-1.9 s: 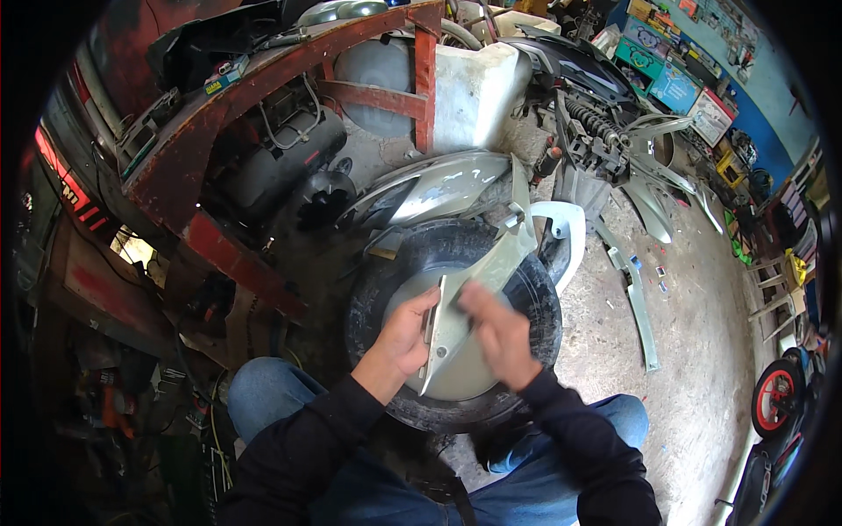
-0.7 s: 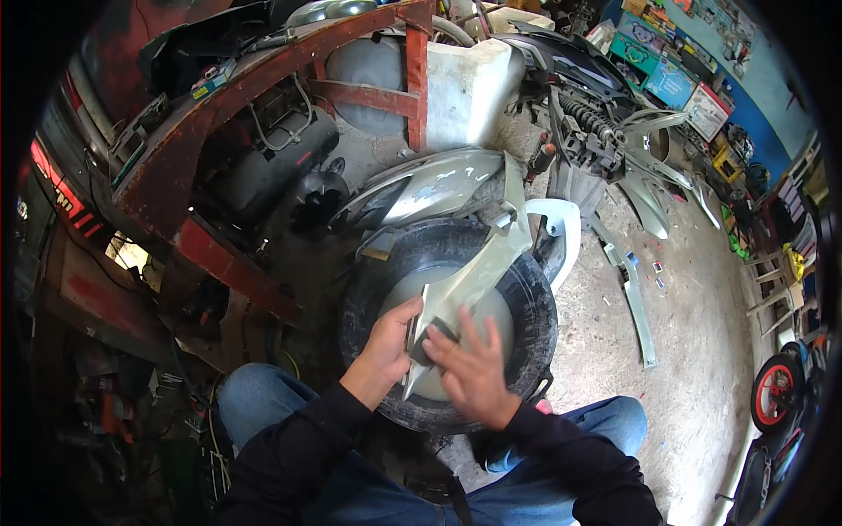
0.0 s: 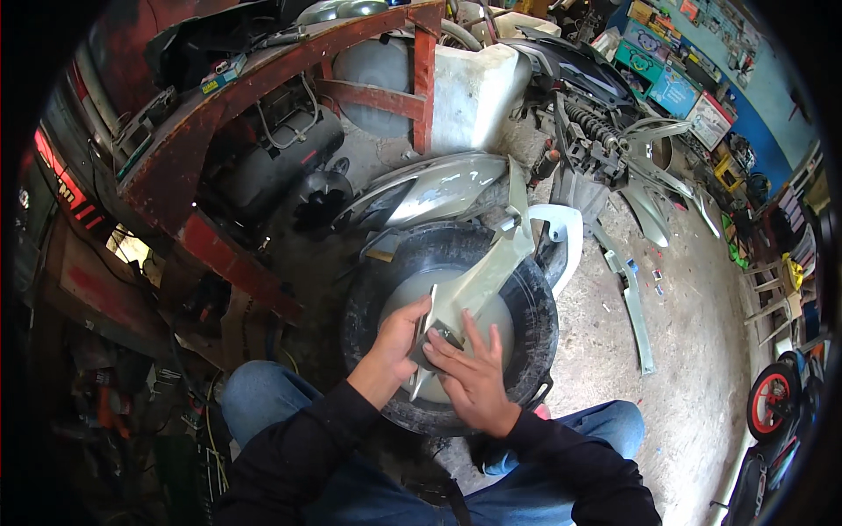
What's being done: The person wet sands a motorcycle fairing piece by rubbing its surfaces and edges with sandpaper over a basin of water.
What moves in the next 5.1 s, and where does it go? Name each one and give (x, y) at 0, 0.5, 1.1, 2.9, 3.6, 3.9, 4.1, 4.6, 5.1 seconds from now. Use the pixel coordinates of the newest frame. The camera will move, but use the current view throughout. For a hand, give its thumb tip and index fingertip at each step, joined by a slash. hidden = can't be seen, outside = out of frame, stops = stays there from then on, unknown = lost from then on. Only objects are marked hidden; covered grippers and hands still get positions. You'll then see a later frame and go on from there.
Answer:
dark sandpaper piece: (430, 346) (426, 349) (475, 322) (458, 356) (463, 348) (460, 351) (459, 350) (468, 350) (471, 351)
right hand: (456, 355)/(435, 333) (456, 353)/(437, 329) (493, 324)/(476, 293) (471, 357)/(447, 319) (479, 349)/(454, 314) (478, 352)/(451, 319) (474, 350)/(450, 319) (454, 334)/(462, 331) (456, 332)/(466, 331)

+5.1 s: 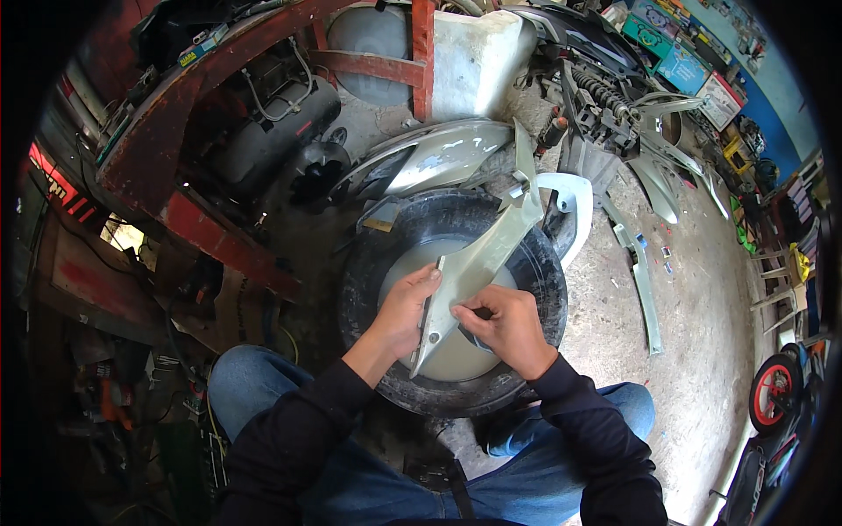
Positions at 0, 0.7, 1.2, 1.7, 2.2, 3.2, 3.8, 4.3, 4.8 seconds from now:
dark sandpaper piece: (476, 329) (480, 325) (484, 319) (482, 309) (481, 308) (486, 318) (499, 316) (488, 339) (495, 324)
left hand: (439, 268)/(459, 265) (441, 269)/(460, 263) (440, 272)/(459, 264) (442, 269)/(460, 264) (442, 269)/(461, 264) (443, 268)/(462, 263) (452, 325)/(454, 281) (456, 355)/(458, 297) (451, 359)/(459, 297)
right hand: (459, 308)/(470, 306) (459, 309)/(473, 300) (463, 303)/(473, 280) (458, 312)/(468, 277) (455, 314)/(470, 277) (462, 308)/(472, 277) (482, 286)/(490, 271) (471, 313)/(480, 306) (471, 311)/(478, 310)

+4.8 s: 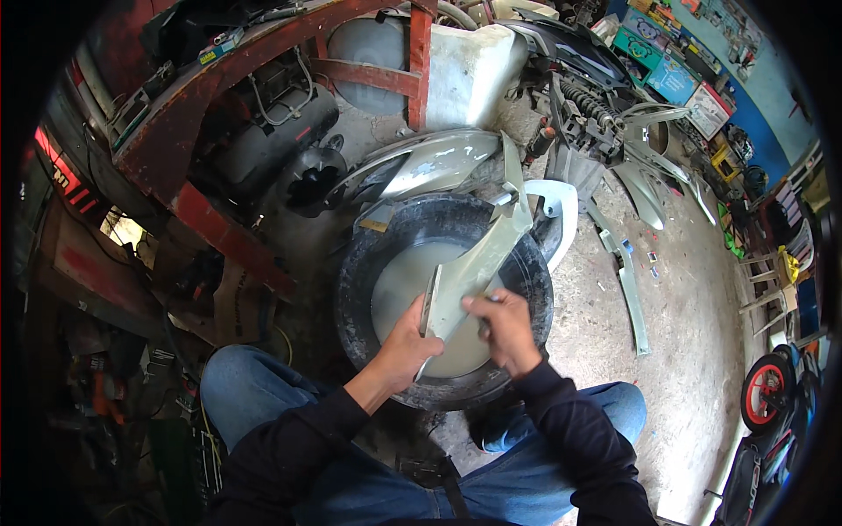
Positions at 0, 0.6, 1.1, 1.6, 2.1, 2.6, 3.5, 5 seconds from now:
silver-green motorcycle fairing piece: (484, 254) (481, 250) (483, 248) (481, 248) (481, 246) (479, 246) (479, 241) (476, 239)
dark sandpaper piece: (484, 316) (474, 313) (474, 308) (466, 316) (456, 333) (455, 331) (479, 295) (458, 326)
left hand: (443, 348)/(450, 291) (434, 347)/(443, 294) (435, 342)/(443, 290) (433, 340)/(440, 288) (434, 339)/(442, 287) (436, 336)/(444, 284) (431, 327)/(438, 277) (422, 320)/(433, 271)
right hand: (461, 303)/(469, 303) (453, 298)/(461, 301) (453, 295)/(457, 295) (448, 298)/(453, 299) (445, 301)/(451, 302) (447, 298)/(457, 303) (464, 276)/(474, 271) (461, 324)/(437, 289)

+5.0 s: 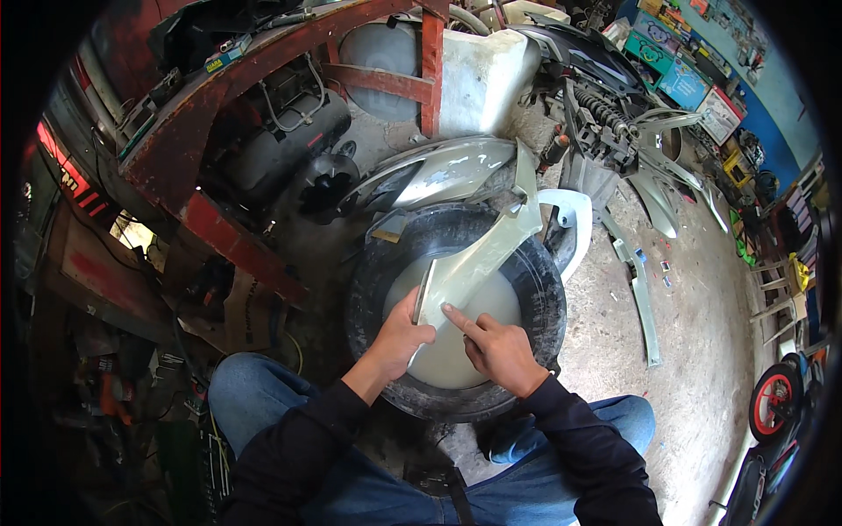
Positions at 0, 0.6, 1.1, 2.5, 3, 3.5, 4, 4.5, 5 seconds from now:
silver-green motorcycle fairing piece: (489, 252) (494, 254) (490, 256) (479, 246) (494, 244) (490, 239) (486, 239) stops
dark sandpaper piece: (470, 341) (483, 312) (473, 322) (492, 301) (478, 269) (472, 267) (462, 275) (460, 273) (438, 286)
left hand: (433, 335)/(446, 284) (440, 340)/(445, 287) (435, 339)/(443, 286) (441, 325)/(443, 266) (445, 342)/(458, 270) (433, 343)/(445, 275) (434, 338)/(448, 271) (408, 264)/(443, 269) (358, 260)/(452, 261)
right hand: (472, 338)/(449, 303) (487, 313)/(473, 261) (475, 325)/(459, 275) (494, 299)/(485, 283) (477, 304)/(462, 279) (469, 299)/(458, 274) (469, 300)/(458, 276) (461, 308)/(448, 277) (455, 306)/(443, 279)

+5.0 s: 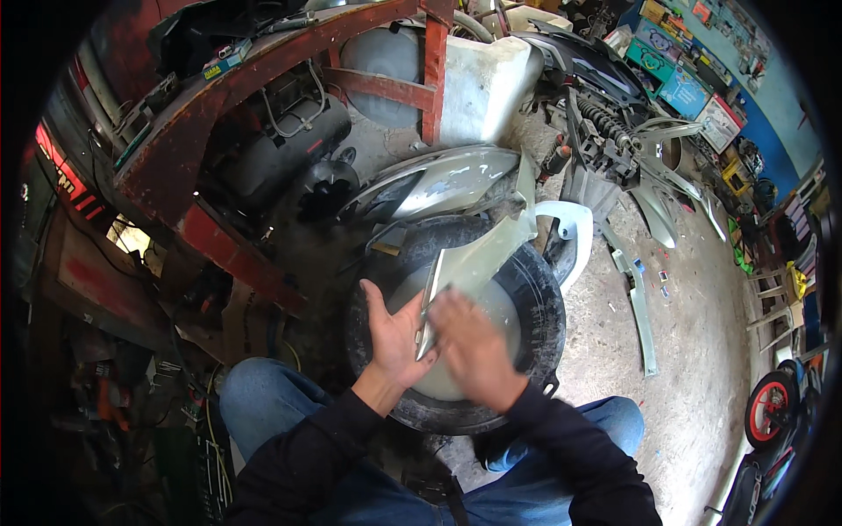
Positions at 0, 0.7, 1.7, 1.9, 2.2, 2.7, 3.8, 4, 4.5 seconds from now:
dark sandpaper piece: (441, 302) (444, 299) (435, 332) (425, 337) (443, 328) (443, 302) (437, 327) (437, 326) (445, 327)
right hand: (457, 323)/(446, 296) (451, 327)/(439, 302) (452, 335)/(442, 324) (449, 338)/(439, 327) (458, 335)/(448, 325) (455, 326)/(446, 301) (466, 326)/(454, 297) (458, 334)/(448, 307) (460, 343)/(443, 321)

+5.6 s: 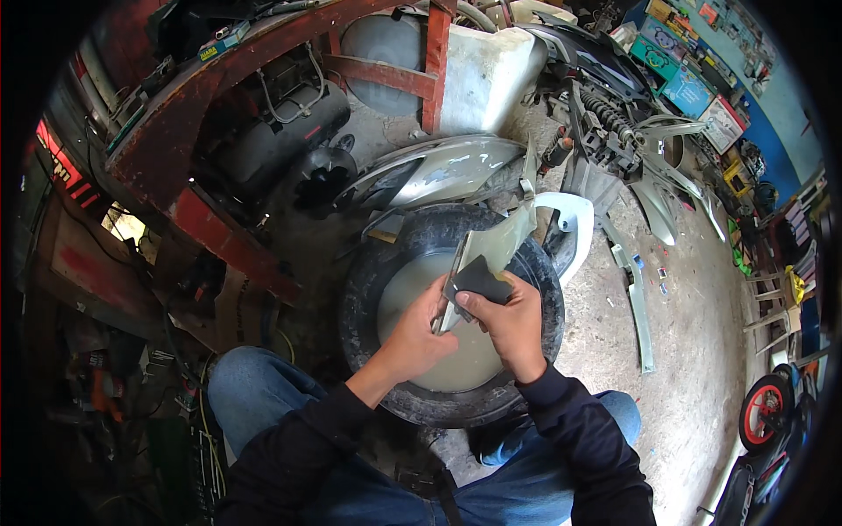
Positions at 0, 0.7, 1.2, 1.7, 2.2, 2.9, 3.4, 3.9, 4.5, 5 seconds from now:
left hand: (454, 335)/(465, 268) (461, 339)/(471, 279) (459, 338)/(476, 281) (462, 337)/(481, 277) (461, 340)/(476, 279) (455, 331)/(475, 274) (454, 335)/(471, 276) (451, 338)/(467, 278) stops
right hand: (462, 295)/(466, 281) (462, 299)/(465, 299) (462, 301)/(462, 290) (467, 298)/(466, 290) (470, 299)/(469, 287) (462, 298)/(465, 286) (465, 299)/(464, 285) (472, 279)/(473, 265) (467, 284)/(470, 273) (467, 276)/(473, 264)

